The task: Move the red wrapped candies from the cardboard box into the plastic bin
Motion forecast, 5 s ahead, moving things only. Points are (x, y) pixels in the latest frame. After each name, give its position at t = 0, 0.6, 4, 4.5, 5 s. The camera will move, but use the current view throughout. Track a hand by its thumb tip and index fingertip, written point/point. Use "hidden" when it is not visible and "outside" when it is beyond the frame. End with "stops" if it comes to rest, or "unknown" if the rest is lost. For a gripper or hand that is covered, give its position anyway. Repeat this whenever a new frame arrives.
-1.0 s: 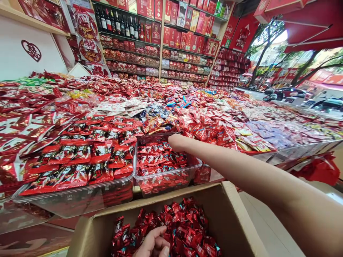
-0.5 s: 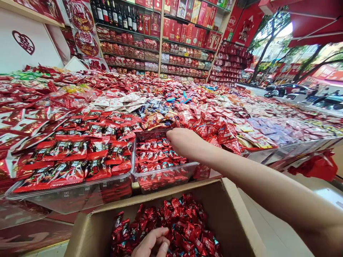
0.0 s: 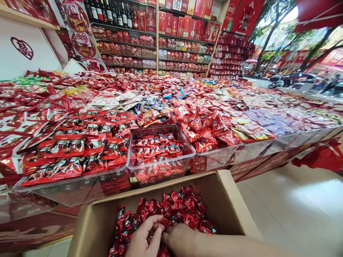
right hand: (171, 256)/(163, 240) (168, 229)/(165, 215) (168, 138)/(169, 139) (152, 153)/(150, 157) (151, 229)/(158, 226)

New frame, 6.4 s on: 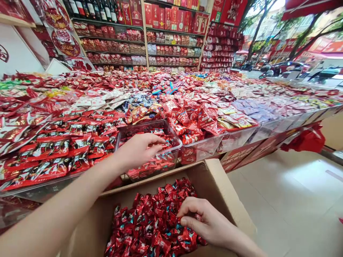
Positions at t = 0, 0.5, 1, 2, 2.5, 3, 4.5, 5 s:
left hand: (162, 150)/(166, 149) (180, 154)/(176, 160) (180, 155)/(177, 163) (170, 146)/(169, 144) (168, 145)/(167, 142) (165, 150)/(161, 147) (161, 142)/(165, 138) (160, 138)/(162, 134)
right hand: (183, 220)/(181, 222) (201, 220)/(198, 223) (199, 220)/(196, 223) (194, 225)/(189, 226) (193, 227)/(189, 227) (193, 228)/(189, 227) unknown

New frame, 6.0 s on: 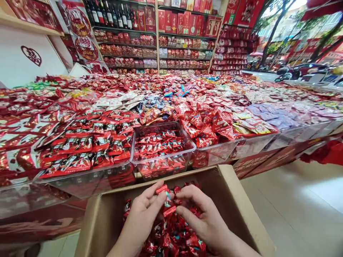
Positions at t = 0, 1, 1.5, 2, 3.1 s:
red wrapped candy: (170, 211) (191, 215) (202, 214) (201, 215) (196, 224)
left hand: (167, 192)/(163, 179) (170, 155)/(174, 149) (186, 160)/(181, 161) (183, 164)/(180, 164) (189, 160)/(186, 163)
right hand: (178, 209)/(175, 199) (188, 224)/(192, 215) (198, 223)/(202, 214) (200, 226)/(203, 216) (196, 237)/(198, 224)

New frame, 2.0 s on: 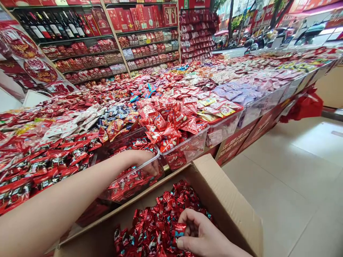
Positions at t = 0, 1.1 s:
red wrapped candy: (180, 231) (177, 241)
right hand: (177, 246)/(183, 230) outside/(180, 240)

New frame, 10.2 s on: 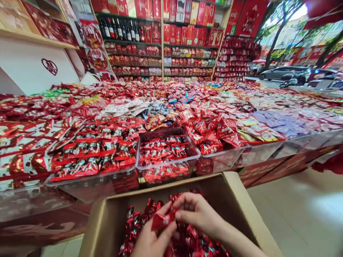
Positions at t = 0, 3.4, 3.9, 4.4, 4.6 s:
red wrapped candy: (159, 222) hidden hidden hidden (148, 229)
red wrapped candy: (171, 215) (177, 152) hidden hidden hidden
right hand: (176, 221)/(175, 214) (181, 153)/(180, 153) (179, 158)/(178, 157) (176, 153)/(176, 154) (165, 174)/(165, 177)

